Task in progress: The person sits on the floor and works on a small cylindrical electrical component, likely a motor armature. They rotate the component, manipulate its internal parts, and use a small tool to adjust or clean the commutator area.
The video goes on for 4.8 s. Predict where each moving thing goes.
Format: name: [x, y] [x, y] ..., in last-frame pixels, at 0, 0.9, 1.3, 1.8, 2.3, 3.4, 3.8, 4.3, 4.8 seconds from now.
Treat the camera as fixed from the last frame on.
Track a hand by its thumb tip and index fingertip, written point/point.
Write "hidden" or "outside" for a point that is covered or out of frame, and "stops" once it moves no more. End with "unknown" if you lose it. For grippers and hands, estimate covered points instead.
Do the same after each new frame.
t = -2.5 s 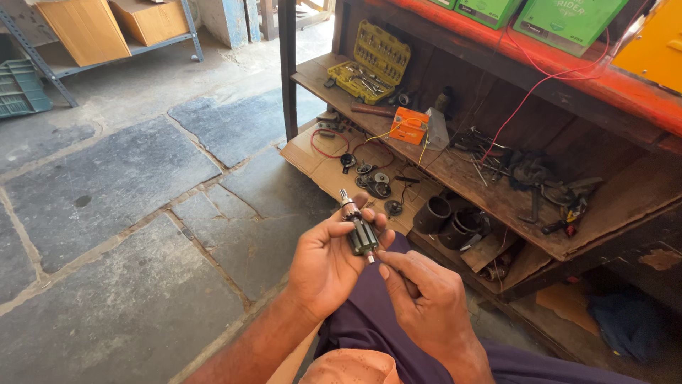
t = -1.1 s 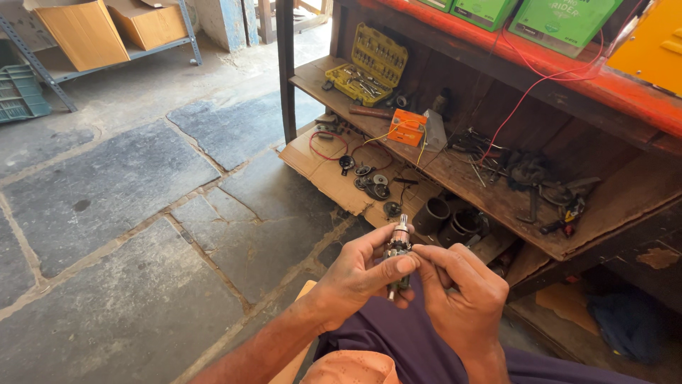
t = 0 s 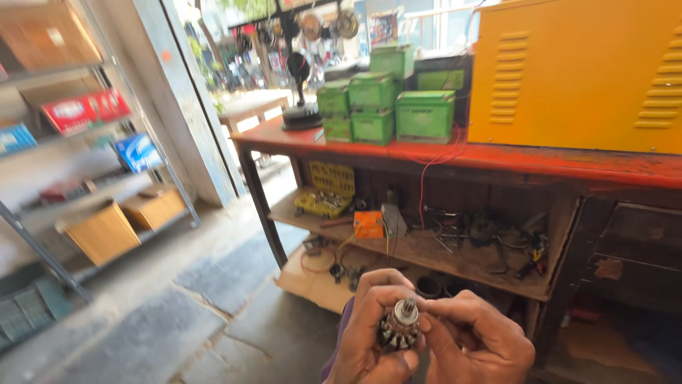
small metal motor armature: [400, 329] [442, 340] [438, 281] [392, 242] [398, 244] [395, 268] [394, 269] [396, 275] [422, 286]
left hand: [410, 356]/[415, 304] [465, 376]/[463, 313] [453, 267]/[447, 253] [383, 214]/[387, 221] [381, 210]/[401, 200] [368, 238]/[387, 199] [368, 239]/[381, 196] [370, 244]/[378, 197] [396, 250]/[407, 217]
right hand: [418, 311]/[430, 297] [448, 317]/[451, 307] [454, 304]/[461, 286] [431, 292]/[428, 276] [430, 307]/[423, 290] [423, 308]/[432, 294] [425, 305]/[437, 296] [428, 321]/[427, 309] [448, 348]/[440, 332]

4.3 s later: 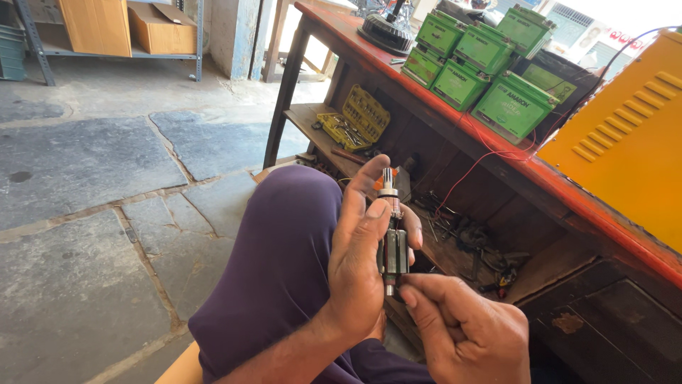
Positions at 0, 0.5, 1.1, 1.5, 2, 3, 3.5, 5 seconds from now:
small metal motor armature: [392, 239] [414, 254] [421, 269] [433, 268] [430, 274] [459, 270] [463, 267] [445, 229]
left hand: [378, 203]/[389, 165] [402, 213]/[410, 191] [406, 222]/[419, 215] [417, 232]/[428, 199] [407, 214]/[451, 227] [488, 311]/[477, 220] [482, 304]/[479, 223] [433, 225]/[435, 181]
right hand: [409, 289]/[411, 278] [422, 317]/[421, 299] [426, 272]/[436, 258] [446, 265]/[455, 252] [449, 259]/[465, 247] [481, 265]/[499, 258] [502, 253]/[515, 245] [475, 277]/[480, 259]

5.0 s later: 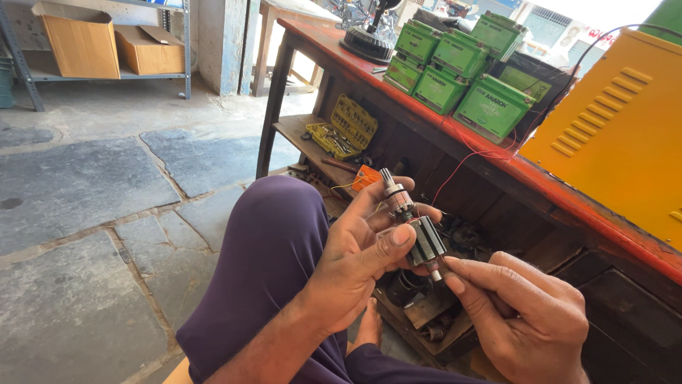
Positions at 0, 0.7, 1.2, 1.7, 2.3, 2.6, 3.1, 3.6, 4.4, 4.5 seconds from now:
small metal motor armature: [418, 230] [409, 248] [418, 260] [430, 258] [437, 254] [442, 258] [432, 262] [411, 262] [391, 252] [387, 253]
left hand: [402, 227]/[408, 185] [425, 241]/[416, 216] [434, 247]/[424, 234] [444, 263]/[437, 219] [444, 274]/[447, 209] [444, 282]/[450, 215] [431, 283]/[456, 218] [401, 259]/[434, 233] [376, 210]/[398, 214] [370, 209]/[394, 215]
right hand: [451, 275]/[454, 257] [454, 301]/[436, 282] [441, 263]/[451, 252] [445, 259]/[454, 247] [455, 255]/[463, 243] [469, 253]/[469, 242] [455, 254]/[460, 241] [432, 262]/[437, 251] [422, 274]/[420, 258] [416, 278]/[415, 265]

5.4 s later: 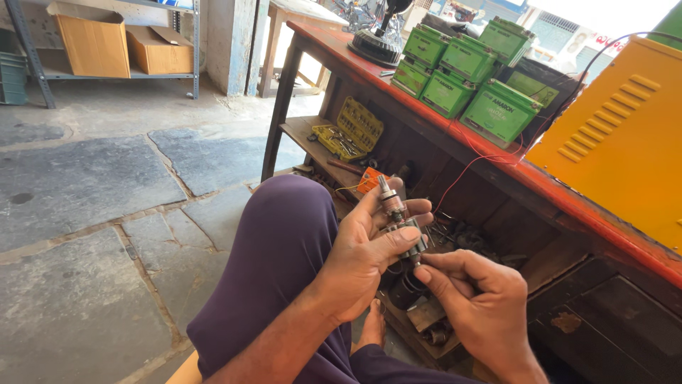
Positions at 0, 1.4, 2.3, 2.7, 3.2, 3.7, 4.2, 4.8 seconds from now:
small metal motor armature: [402, 228] [435, 268] [445, 260] [452, 260] [435, 260] [429, 263] [427, 265] [416, 258]
left hand: [410, 227]/[399, 182] [443, 240]/[440, 223] [458, 265]/[447, 206] [468, 288]/[459, 213] [428, 271]/[455, 225] [426, 249]/[451, 246] [424, 289]/[454, 250] [406, 270]/[439, 241]
right hand: [420, 275]/[422, 260] [463, 266]/[471, 255] [466, 261]/[471, 251] [471, 261]/[482, 250] [454, 264]/[459, 256] [450, 268]/[452, 257] [448, 269]/[451, 250] [436, 270]/[439, 258]

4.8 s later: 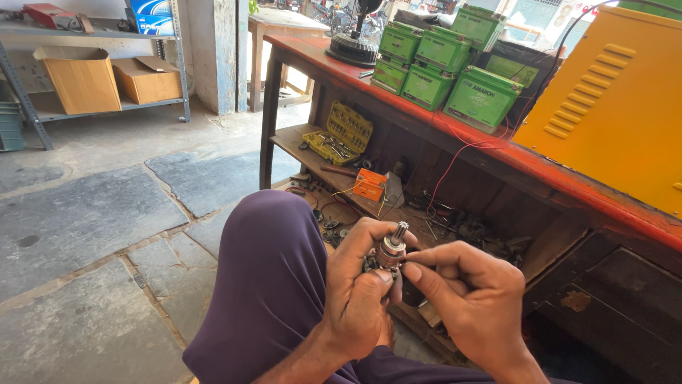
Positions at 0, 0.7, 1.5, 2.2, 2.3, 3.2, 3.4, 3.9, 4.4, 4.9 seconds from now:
small metal motor armature: [387, 261] [405, 257] [403, 254] [378, 255] [377, 255] [360, 234] [372, 234] [386, 251] [395, 273] [398, 274]
left hand: [378, 275]/[408, 242] [403, 283]/[415, 218] [395, 279]/[414, 218] [362, 217]/[396, 209] [358, 217]/[393, 207] [343, 215]/[358, 189] [368, 220]/[373, 186] [404, 235]/[400, 231] [401, 229]/[403, 263] [402, 235]/[408, 265]
right hand: [411, 270]/[413, 258] [434, 249]/[433, 234] [424, 254]/[436, 260] [410, 263]/[411, 244] [409, 265]/[408, 247] [388, 283]/[384, 270] [399, 285]/[397, 273] [394, 296]/[401, 284] [414, 276]/[422, 265] [415, 269]/[427, 261]

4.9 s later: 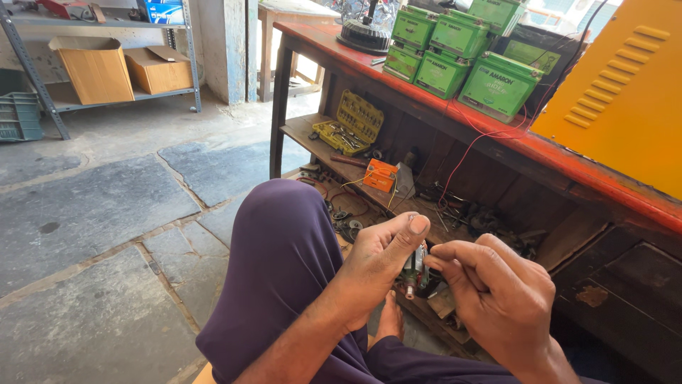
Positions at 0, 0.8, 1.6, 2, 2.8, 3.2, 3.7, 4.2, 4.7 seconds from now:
small metal motor armature: [413, 261] [421, 239] [394, 253] [393, 260] [378, 238] [374, 235] [398, 231] [405, 245] [412, 257]
left hand: [419, 222]/[423, 252] [437, 254]/[428, 194] [389, 246]/[417, 235] [383, 224]/[415, 244] [351, 200]/[389, 207] [346, 193]/[383, 197] [394, 210]/[403, 186] [413, 221]/[417, 213] [412, 221]/[422, 212]
right hand: [432, 256]/[444, 249] [441, 239]/[454, 232] [434, 260]/[428, 246] [427, 266]/[424, 258] [403, 278]/[401, 265] [401, 288]/[395, 273] [414, 296]/[414, 281] [423, 274]/[427, 265] [423, 259]/[430, 248]

